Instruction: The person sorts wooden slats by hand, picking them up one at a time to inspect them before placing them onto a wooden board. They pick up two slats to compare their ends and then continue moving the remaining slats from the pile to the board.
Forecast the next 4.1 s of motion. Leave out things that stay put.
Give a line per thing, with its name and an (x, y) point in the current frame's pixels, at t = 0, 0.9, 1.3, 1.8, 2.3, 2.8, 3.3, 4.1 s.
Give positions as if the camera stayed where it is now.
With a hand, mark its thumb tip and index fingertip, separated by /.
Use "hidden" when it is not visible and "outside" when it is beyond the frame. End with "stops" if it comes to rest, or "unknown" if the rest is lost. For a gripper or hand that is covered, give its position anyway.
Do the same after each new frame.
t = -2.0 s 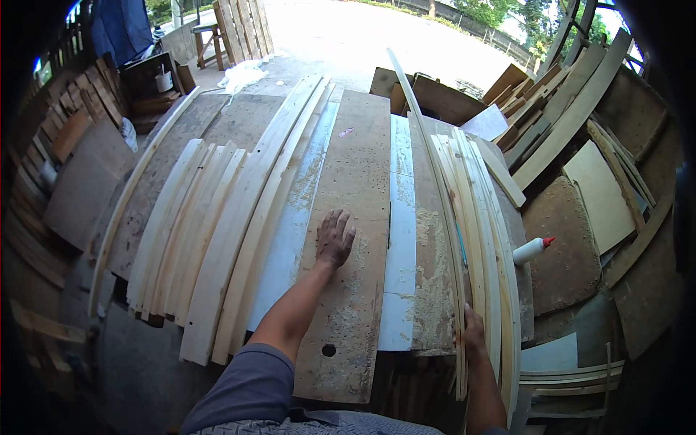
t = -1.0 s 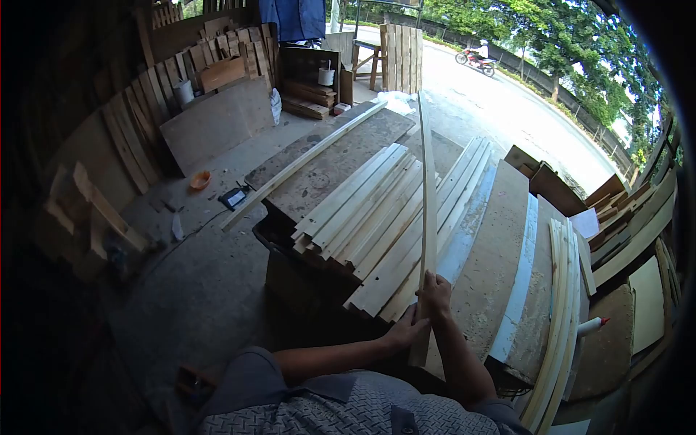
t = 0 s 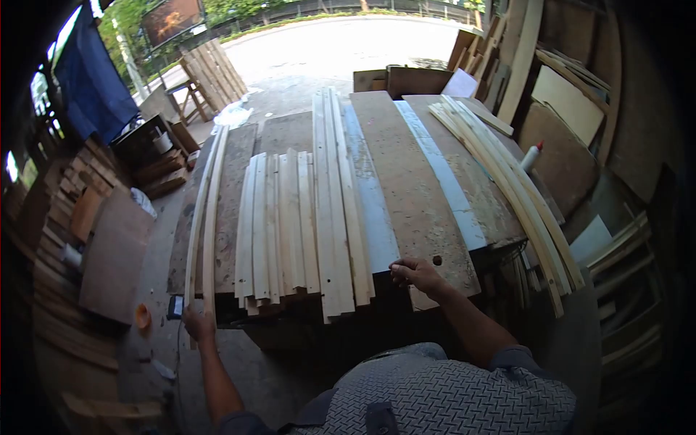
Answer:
long thin pale wooden slat: (211, 212) (225, 216) stops
long thin yellowish wooden slat: hidden (511, 185) (512, 198) (488, 203) (465, 194) (456, 192) (453, 194) (450, 191)
left hand: (206, 313)/(192, 304) (346, 233)/(339, 219) (452, 217)/(448, 204) (494, 234)/(491, 220) (482, 219)/(471, 201) (475, 214)/(461, 193) (470, 211)/(457, 192) (465, 209)/(452, 189)
right hand: (395, 266)/(392, 269) (540, 258)/(543, 245) (535, 261)/(539, 257) (517, 286)/(516, 285) (499, 285)/(501, 282) (494, 286)/(494, 282) (489, 287)/(492, 277) (484, 286)/(488, 275)

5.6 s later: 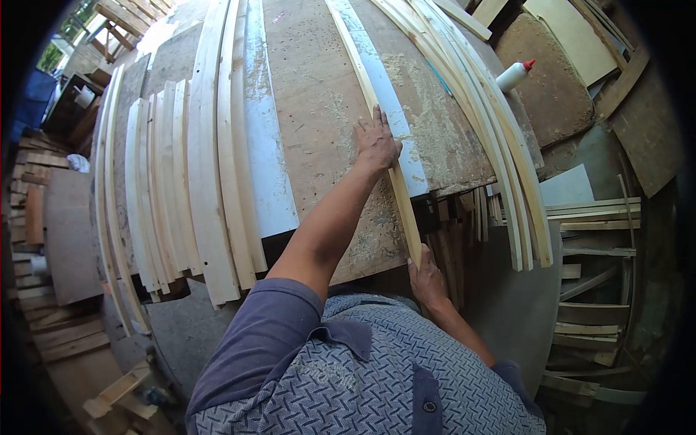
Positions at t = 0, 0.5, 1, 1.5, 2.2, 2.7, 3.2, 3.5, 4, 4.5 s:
long thin yellowish wooden slat: (377, 122) (377, 118) (375, 108) (379, 100) (371, 86) (368, 78) (364, 66) (363, 61) (361, 52) (360, 51)
left hand: (396, 142)/(379, 111) (395, 143)/(379, 111) (394, 142)/(379, 111) (391, 132)/(378, 102) (379, 97)/(366, 72) (369, 74)/(357, 54) (386, 117)/(374, 93) unknown
right hand: (412, 261)/(424, 243) (409, 259)/(421, 244) (408, 256)/(419, 242) (413, 245)/(421, 230) (401, 201)/(407, 191) (391, 168)/(398, 158) (387, 137)/(385, 132) (384, 125)/(384, 120) (387, 156)/(393, 147) (375, 123)/(380, 116)

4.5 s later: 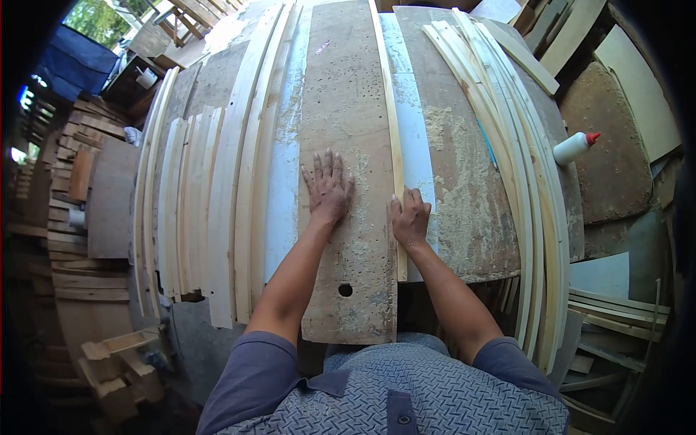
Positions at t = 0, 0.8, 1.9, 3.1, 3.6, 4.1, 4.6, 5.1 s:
long thin yellowish wooden slat: (391, 109) (389, 85) (383, 58) (380, 27) (424, 62) (356, 137) (175, 197) (143, 205)
right hand: (395, 198)/(404, 189) (390, 142)/(397, 140) (385, 93)/(391, 96) (388, 59)/(395, 62) (454, 128)/(458, 144) (379, 352)/(381, 353) (202, 334)/(207, 314) (338, 348)/(346, 341)

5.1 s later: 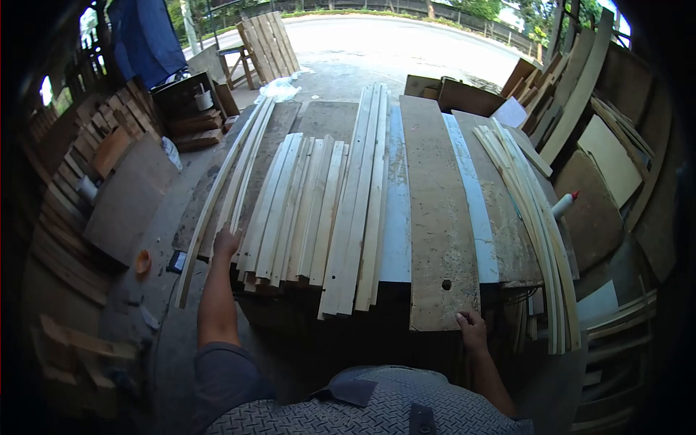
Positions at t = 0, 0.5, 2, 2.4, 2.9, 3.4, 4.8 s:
long thin yellowish wooden slat: (244, 187) (250, 171) (239, 187) stops
long whitish wooden slat with knots: hidden hidden (490, 236) (490, 239) (488, 233) (484, 230) (477, 225)
left hand: (241, 232)/(228, 224) (227, 228)/(213, 220) (502, 276)/(491, 278) (496, 278)/(493, 285) (499, 251)/(488, 227) (492, 245)/(484, 218) (484, 246)/(478, 220)
right hand: (457, 317)/(458, 315) (512, 313)/(514, 313) (498, 333)/(511, 323) (500, 355)/(497, 354) (494, 356)/(495, 356) (490, 356)/(495, 355) (478, 358)/(486, 352)

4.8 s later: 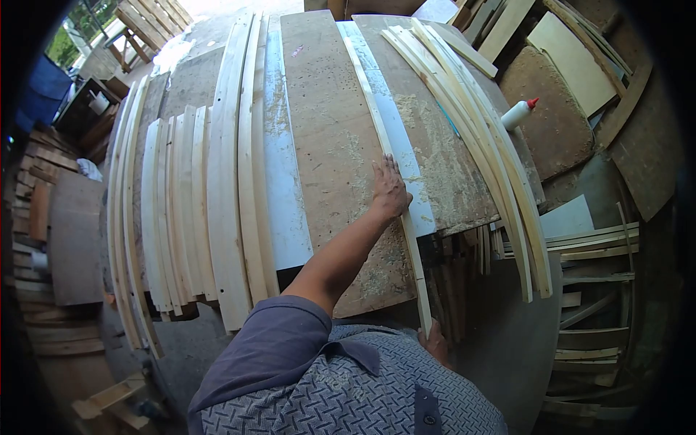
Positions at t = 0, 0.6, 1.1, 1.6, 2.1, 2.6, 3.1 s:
long whitish wooden slat with knots: (391, 165) (391, 155) (393, 145) (393, 134) (391, 120) (390, 109) (379, 97)
left hand: (405, 193)/(392, 159) (404, 179)/(389, 147) (398, 159)/(385, 129) (392, 139)/(380, 112) (383, 115)/(372, 92) (359, 116)/(344, 102) (354, 124)/(340, 109)
right hand: (421, 331)/(431, 319) (423, 314)/(430, 305) (423, 289)/(429, 276) (420, 262)/(425, 251) (413, 231)/(417, 222) (403, 197)/(406, 193) (392, 167)/(396, 161)

